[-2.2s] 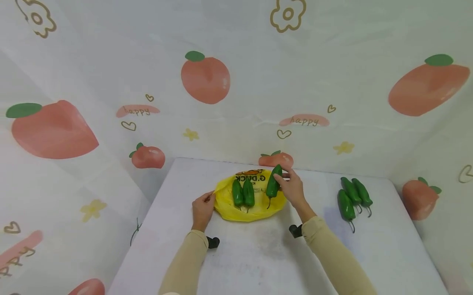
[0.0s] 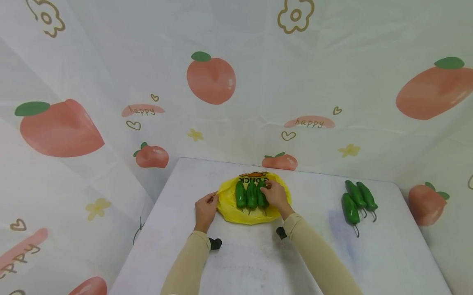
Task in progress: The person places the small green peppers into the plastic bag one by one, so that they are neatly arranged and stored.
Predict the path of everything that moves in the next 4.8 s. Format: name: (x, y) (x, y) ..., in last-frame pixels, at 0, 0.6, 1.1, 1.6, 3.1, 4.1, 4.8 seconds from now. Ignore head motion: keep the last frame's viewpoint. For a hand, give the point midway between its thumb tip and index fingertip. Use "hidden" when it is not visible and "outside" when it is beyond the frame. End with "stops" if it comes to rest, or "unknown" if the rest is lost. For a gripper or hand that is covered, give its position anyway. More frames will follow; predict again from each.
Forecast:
right hand: (261, 186) (260, 184) (262, 183) (269, 183) (298, 189) (317, 193) (334, 199)

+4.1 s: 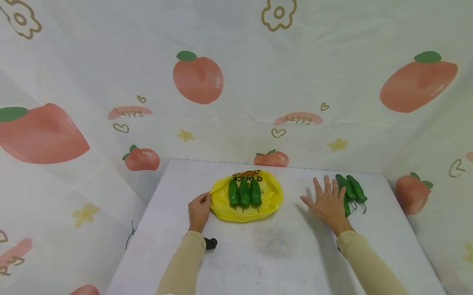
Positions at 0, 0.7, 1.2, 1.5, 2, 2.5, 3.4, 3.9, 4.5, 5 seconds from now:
small green pepper: (346, 206) (346, 206) (346, 206) (341, 200) (338, 199) (332, 198) (320, 197) (316, 194) (308, 191) (298, 190)
right hand: (308, 188) (325, 193) (334, 197) (338, 199) (336, 198) (333, 198) (322, 193) (318, 189) (310, 185) (300, 184)

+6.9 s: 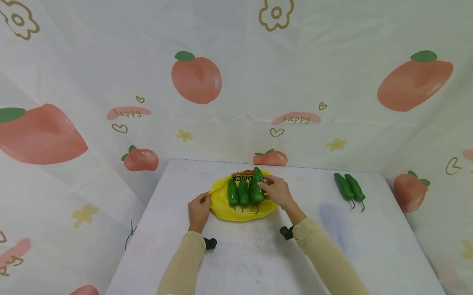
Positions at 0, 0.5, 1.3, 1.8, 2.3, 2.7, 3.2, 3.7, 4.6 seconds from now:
small green pepper: (257, 185) (252, 184) (244, 187) (239, 189) stops
right hand: (258, 180) (252, 179) (243, 182) (239, 183) (239, 183) (240, 184) (241, 182) (245, 183) (261, 185)

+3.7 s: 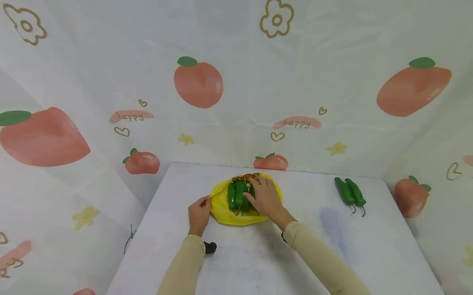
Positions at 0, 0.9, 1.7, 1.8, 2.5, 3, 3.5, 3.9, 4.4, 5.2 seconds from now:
right hand: (245, 187) (261, 189) (275, 189) (278, 189) (291, 188) (303, 189) (319, 191) (327, 193) (337, 191) (340, 190)

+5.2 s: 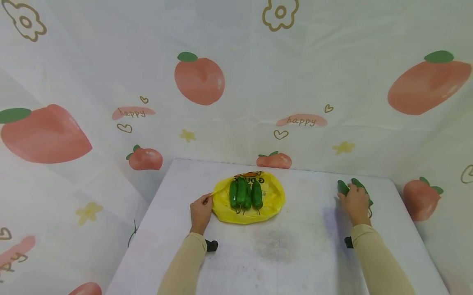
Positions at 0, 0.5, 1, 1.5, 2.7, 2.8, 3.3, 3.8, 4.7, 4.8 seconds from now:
small green pepper: (345, 192) (339, 195) (334, 196) (327, 194) (303, 189) (299, 189) (287, 189) (274, 189) (257, 190) (256, 190)
right hand: (345, 190) (339, 193) (336, 195) (328, 190) (304, 183) (302, 184) (287, 184) (274, 184) (257, 185) (256, 185)

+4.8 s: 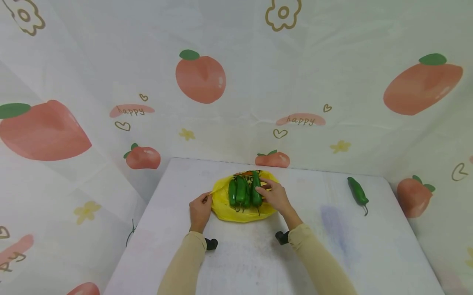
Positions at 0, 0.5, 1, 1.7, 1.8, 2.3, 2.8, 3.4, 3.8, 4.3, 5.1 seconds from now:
right hand: (255, 183) (252, 184) (251, 184) (251, 185) (251, 186) (252, 184) (255, 183) (266, 181) (274, 182) (285, 185) (308, 187)

